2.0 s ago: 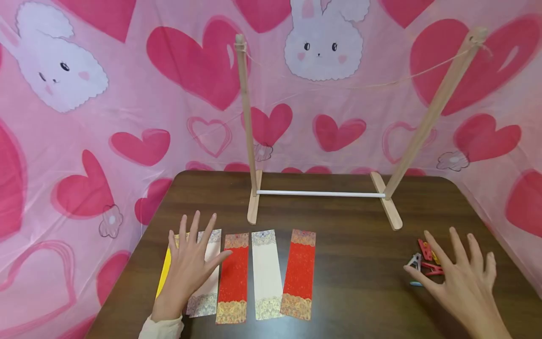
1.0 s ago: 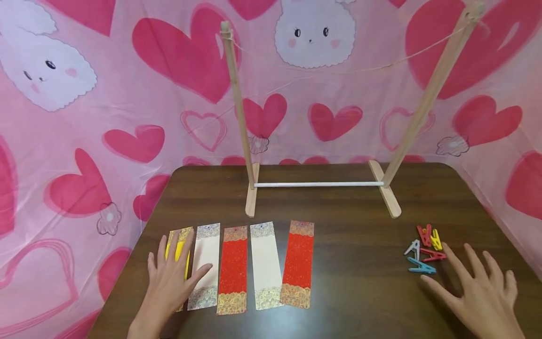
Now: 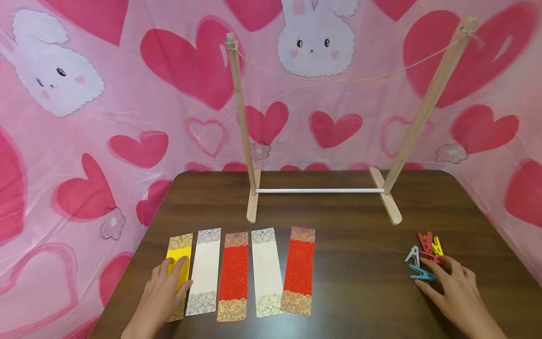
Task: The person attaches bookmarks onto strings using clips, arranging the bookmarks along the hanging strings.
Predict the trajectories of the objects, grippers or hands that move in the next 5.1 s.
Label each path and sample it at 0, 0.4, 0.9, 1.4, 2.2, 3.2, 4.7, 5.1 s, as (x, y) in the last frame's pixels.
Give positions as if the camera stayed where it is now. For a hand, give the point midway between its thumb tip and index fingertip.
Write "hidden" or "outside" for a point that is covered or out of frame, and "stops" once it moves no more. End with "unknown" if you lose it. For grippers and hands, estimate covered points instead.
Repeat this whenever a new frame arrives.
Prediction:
yellow bookmark: (177, 270) (176, 278) (185, 277) (182, 284) (183, 273) (195, 258) (187, 251) (183, 244)
blue clip: (422, 274) (421, 266) (415, 257) (428, 254) (431, 252) (429, 263) (405, 243) (396, 230)
left hand: (186, 275) (176, 258) (177, 263) (176, 263) (183, 257) (191, 240) (192, 228) (194, 220)
right hand: (422, 273) (422, 271) (422, 268) (434, 259) (437, 256) (436, 254) (406, 244) (391, 228)

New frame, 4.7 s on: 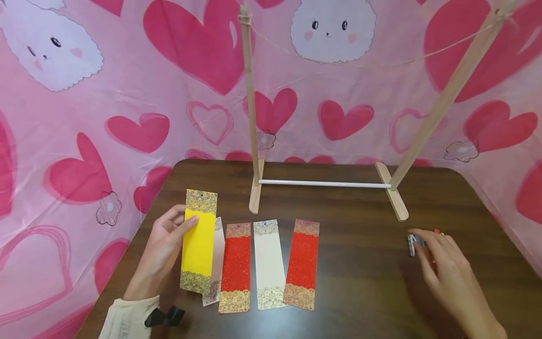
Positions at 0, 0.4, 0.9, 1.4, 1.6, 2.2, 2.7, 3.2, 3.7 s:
yellow bookmark: (199, 242) (200, 233) (204, 219) (205, 208) (205, 204) (205, 180) (199, 141) (208, 121) (219, 110)
blue clip: (419, 241) (413, 226) (405, 203) (399, 177) (389, 165) (383, 130) (349, 119) (335, 99) (308, 74)
left hand: (194, 217) (196, 209) (199, 197) (201, 187) (200, 183) (201, 158) (195, 116) (202, 93) (216, 82)
right hand: (417, 241) (405, 225) (405, 204) (402, 172) (392, 166) (375, 140) (357, 116) (340, 93) (314, 70)

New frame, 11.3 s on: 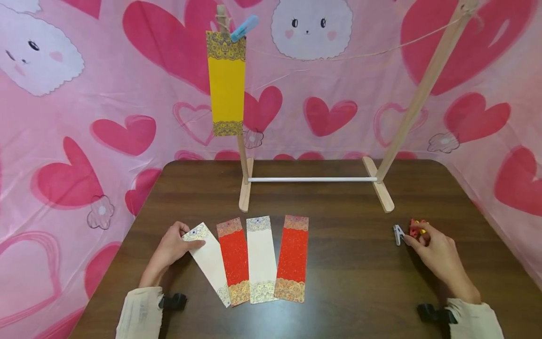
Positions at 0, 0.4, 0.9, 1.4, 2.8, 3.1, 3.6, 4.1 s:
white bookmark: (210, 263) (202, 254) (202, 237) (192, 234) (199, 222) (200, 217) (198, 209) (199, 200)
gray clip: (399, 234) (396, 234) (396, 234) (394, 232) (398, 217) (400, 210) (408, 207) (412, 194)
left hand: (193, 241) (182, 226) (184, 219) (169, 213) (177, 199) (181, 193) (179, 183) (183, 171)
right hand: (411, 234) (405, 238) (400, 239) (400, 237) (408, 218) (409, 211) (415, 198) (412, 197)

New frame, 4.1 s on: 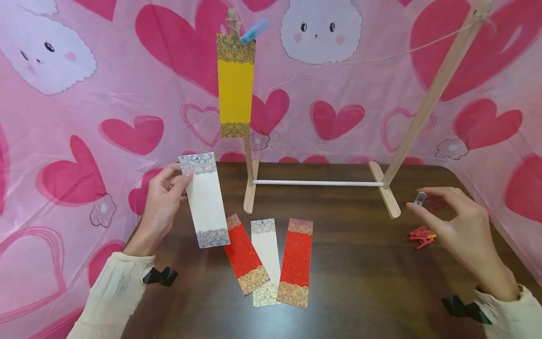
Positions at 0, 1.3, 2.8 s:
white bookmark: (206, 201) (235, 171) (268, 127)
gray clip: (420, 200) (394, 164) (294, 56)
left hand: (190, 171) (225, 140) (261, 93)
right hand: (419, 203) (396, 171) (299, 34)

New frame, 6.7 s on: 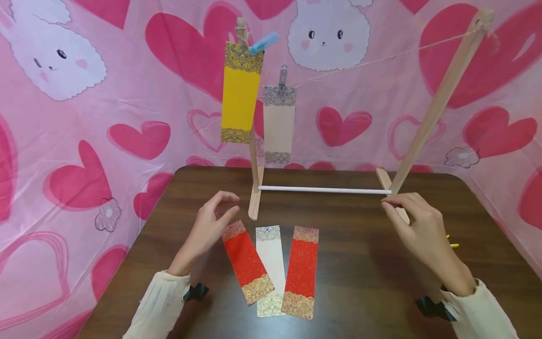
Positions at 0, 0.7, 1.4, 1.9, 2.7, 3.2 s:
red bookmark: (246, 261) (246, 261) (246, 260) (246, 260) (257, 269) (264, 275)
yellow clip: (452, 244) (448, 242) (444, 241) stops
left hand: (237, 205) (229, 214) (224, 230) (226, 233) (230, 249) (240, 254)
right hand: (388, 205) (420, 233) (447, 249) (438, 257) (430, 257) (430, 258)

